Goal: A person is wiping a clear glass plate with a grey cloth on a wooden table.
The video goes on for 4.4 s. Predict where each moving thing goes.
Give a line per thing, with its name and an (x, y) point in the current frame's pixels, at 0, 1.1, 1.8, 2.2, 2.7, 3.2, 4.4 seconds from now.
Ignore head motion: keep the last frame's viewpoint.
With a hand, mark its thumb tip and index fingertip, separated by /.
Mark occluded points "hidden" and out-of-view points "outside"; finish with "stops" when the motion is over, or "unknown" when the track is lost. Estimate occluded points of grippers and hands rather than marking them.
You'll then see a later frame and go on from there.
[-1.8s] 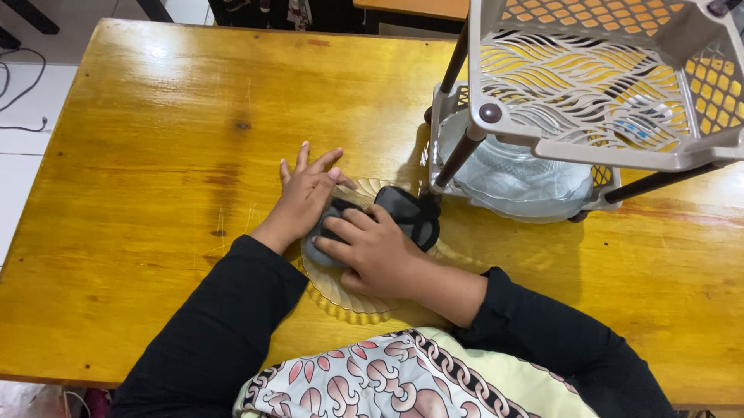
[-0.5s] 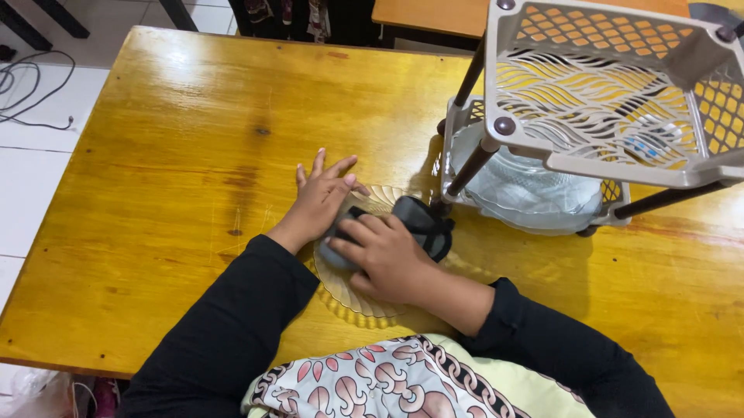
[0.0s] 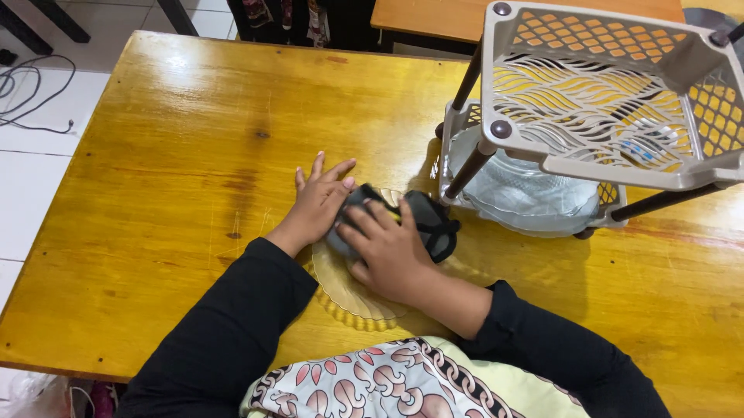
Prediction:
right hand: (357, 266)/(342, 225) (357, 271)/(336, 239) (358, 272)/(338, 238) (358, 277)/(335, 244) (358, 277)/(337, 242) stops

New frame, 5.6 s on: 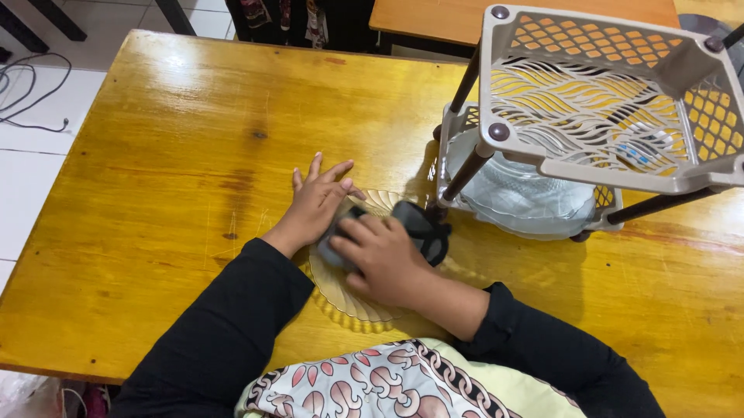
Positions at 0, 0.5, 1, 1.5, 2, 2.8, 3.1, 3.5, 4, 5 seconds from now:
clear glass plate: (372, 255) (373, 255) (373, 256) (372, 256) (372, 256) (374, 257) (373, 258) (375, 252) (375, 248) (400, 314)
grey cloth with black trim: (385, 236) (387, 236) (391, 231) (379, 239) (391, 232) (395, 231) (401, 236) (403, 262) (393, 260) (511, 345)
left hand: (349, 184)/(360, 201) (350, 185)/(361, 199) (350, 187)/(359, 193) (351, 187)/(361, 200) (350, 187)/(357, 194) (347, 182)/(358, 177) (346, 183)/(360, 200) (354, 195)/(361, 201) (350, 184)/(360, 202) (362, 290)/(373, 271)
right hand: (353, 277)/(333, 241) (352, 275)/(336, 238) (355, 269)/(338, 231) (351, 286)/(325, 254) (353, 268)/(340, 231) (358, 265)/(348, 230) (355, 266)/(354, 235) (368, 305)/(359, 284) (344, 290)/(337, 265) outside/(735, 225)

